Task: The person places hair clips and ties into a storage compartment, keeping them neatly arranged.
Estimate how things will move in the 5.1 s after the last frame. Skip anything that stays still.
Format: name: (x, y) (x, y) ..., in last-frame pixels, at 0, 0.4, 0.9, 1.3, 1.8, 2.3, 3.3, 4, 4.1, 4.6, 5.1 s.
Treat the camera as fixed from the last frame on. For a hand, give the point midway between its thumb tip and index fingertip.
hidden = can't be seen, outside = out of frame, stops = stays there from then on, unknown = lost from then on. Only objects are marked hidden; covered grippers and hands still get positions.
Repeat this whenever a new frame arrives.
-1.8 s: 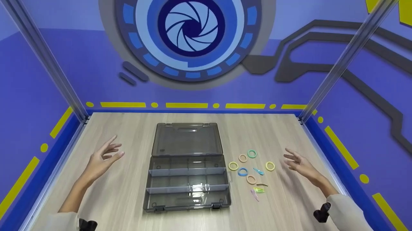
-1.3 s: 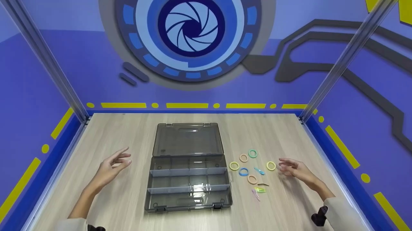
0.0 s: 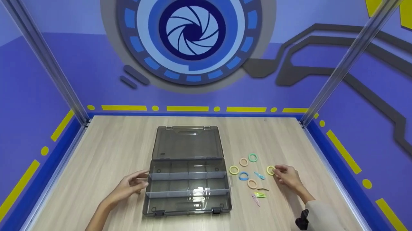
yellow hair tie: (271, 170) (270, 172) (269, 170) (260, 166) (242, 163) (219, 161) (184, 165) (171, 169) (169, 169) (163, 172) (160, 186)
right hand: (276, 171) (275, 173) (273, 171) (264, 165) (246, 162) (224, 161) (190, 166) (176, 169) (174, 169) (168, 173) (165, 184)

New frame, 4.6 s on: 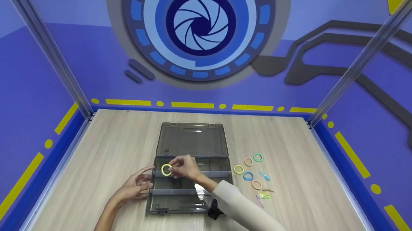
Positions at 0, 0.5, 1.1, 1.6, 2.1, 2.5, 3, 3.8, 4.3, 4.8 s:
yellow hair tie: (167, 169) (164, 183) (159, 187) stops
right hand: (172, 170) (169, 182) (165, 185) (166, 185) (183, 174) (213, 153) (255, 149) (269, 157) (265, 156) (262, 160)

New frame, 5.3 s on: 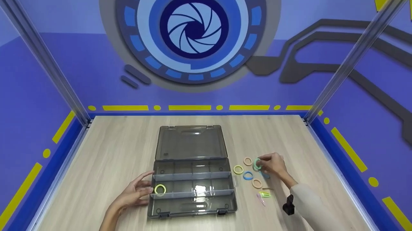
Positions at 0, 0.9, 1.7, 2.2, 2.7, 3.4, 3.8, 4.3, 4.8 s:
green hair tie: (257, 164) (221, 171) (198, 173) (185, 176) (177, 186) (174, 190) stops
right hand: (260, 162) (224, 171) (201, 174) (189, 177) (181, 185) (180, 189) (181, 188) (201, 170) (243, 152)

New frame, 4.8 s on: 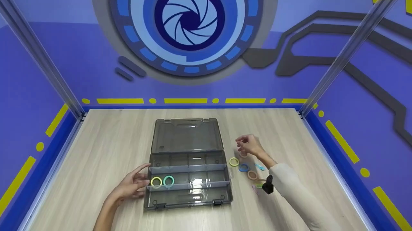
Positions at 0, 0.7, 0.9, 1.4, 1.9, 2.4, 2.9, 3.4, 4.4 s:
peach hair tie: (243, 154) (242, 155) (242, 155) (236, 148) (215, 155) (196, 171) (188, 177) (185, 180) (180, 179)
right hand: (239, 144) (246, 155) (246, 155) (239, 147) (218, 154) (200, 169) (193, 174) (189, 179) (195, 171)

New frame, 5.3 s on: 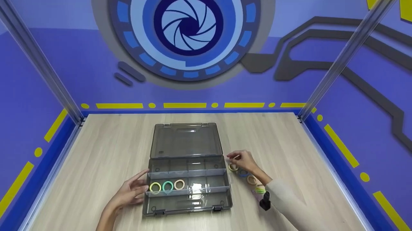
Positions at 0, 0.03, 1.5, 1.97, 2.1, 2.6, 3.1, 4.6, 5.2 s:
yellow hair tie: (233, 167) (233, 167) (238, 161) (227, 159) (222, 161) (210, 175) (205, 180) (191, 184) (190, 185)
right hand: (232, 160) (232, 161) (242, 159) (231, 157) (226, 160) (213, 173) (209, 177) (198, 183) (200, 181)

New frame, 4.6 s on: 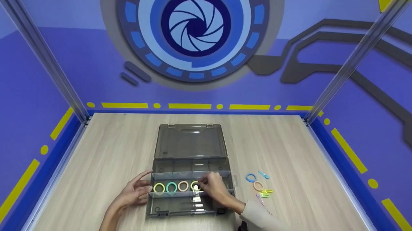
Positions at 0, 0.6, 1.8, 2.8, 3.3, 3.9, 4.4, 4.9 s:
blue hair tie: (250, 178) (250, 178) (250, 178) (252, 178) (252, 175) (237, 166) (217, 174) (208, 181)
right hand: (201, 185) (204, 183) (249, 172) (251, 176) (254, 173) (238, 165) (220, 173) (212, 179)

